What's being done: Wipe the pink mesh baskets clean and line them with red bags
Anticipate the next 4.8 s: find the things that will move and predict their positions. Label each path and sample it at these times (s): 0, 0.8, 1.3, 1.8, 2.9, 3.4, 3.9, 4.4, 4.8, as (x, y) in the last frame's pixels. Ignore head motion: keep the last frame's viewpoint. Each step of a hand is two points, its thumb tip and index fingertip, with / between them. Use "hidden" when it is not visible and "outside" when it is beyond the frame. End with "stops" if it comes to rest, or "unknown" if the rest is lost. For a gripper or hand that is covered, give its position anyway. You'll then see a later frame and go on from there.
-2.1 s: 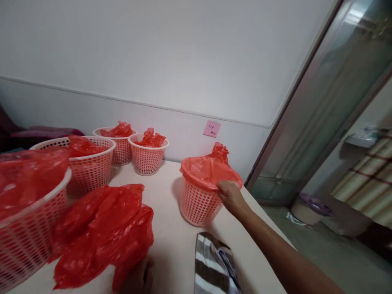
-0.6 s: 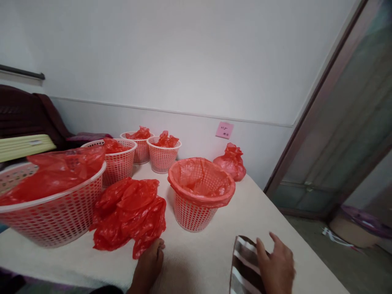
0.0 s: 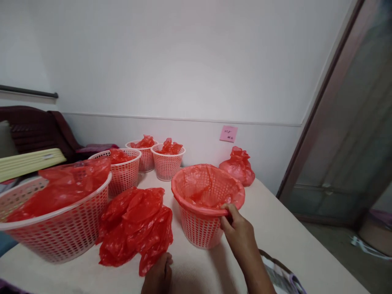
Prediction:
pink mesh basket: (205, 209) (220, 247) (221, 245) (228, 249) (258, 272) stops
red plastic liner bag: (207, 188) (219, 224) (218, 223) (221, 223) (222, 228) (224, 228) (229, 233) (223, 228) (215, 227)
left hand: (166, 265)/(171, 261) (169, 265)/(172, 261) (170, 264)/(172, 262) (172, 230)/(177, 232) (194, 220)/(184, 209) (194, 218)/(194, 205) (227, 213)/(225, 198) (234, 213)/(234, 213) (222, 178)/(224, 186)
right hand: (224, 214)/(220, 210) (269, 241)/(268, 238) (278, 224)/(271, 220) (282, 230)/(273, 223) (287, 233)/(285, 227) (296, 231)/(295, 226) (285, 236)/(284, 224) (267, 258)/(252, 230) (268, 281)/(241, 257)

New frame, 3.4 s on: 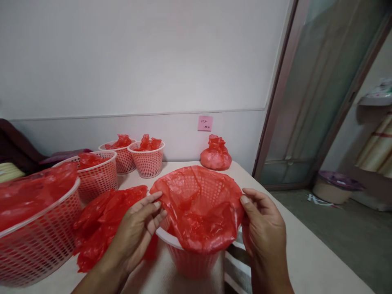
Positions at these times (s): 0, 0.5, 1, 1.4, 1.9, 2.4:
left hand: (161, 204)/(162, 192) (184, 192)/(185, 180) (191, 192)/(194, 192) (192, 164)/(194, 171) (188, 152)/(191, 155) (168, 181)/(169, 185)
right hand: (242, 195)/(244, 192) (232, 201)/(233, 191) (219, 222)/(204, 202) (217, 239)/(195, 226) (216, 236)/(197, 223) (225, 207)/(221, 195)

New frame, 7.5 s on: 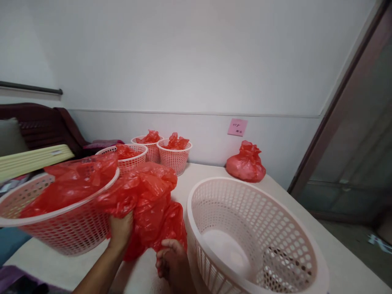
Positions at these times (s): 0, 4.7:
pink mesh basket: (250, 241) (200, 190)
red plastic liner bag: (140, 200) (143, 217)
left hand: (135, 200)/(134, 198) (175, 238)/(175, 229)
right hand: (164, 251)/(163, 245) (227, 163)/(224, 159)

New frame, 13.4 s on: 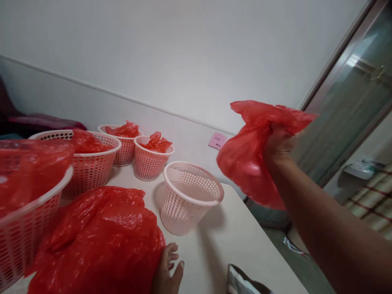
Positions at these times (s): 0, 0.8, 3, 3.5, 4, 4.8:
filled red plastic bag: (258, 155) (181, 170) hidden hidden hidden (186, 174)
right hand: (265, 116)/(256, 123) (189, 151)/(188, 153) unknown

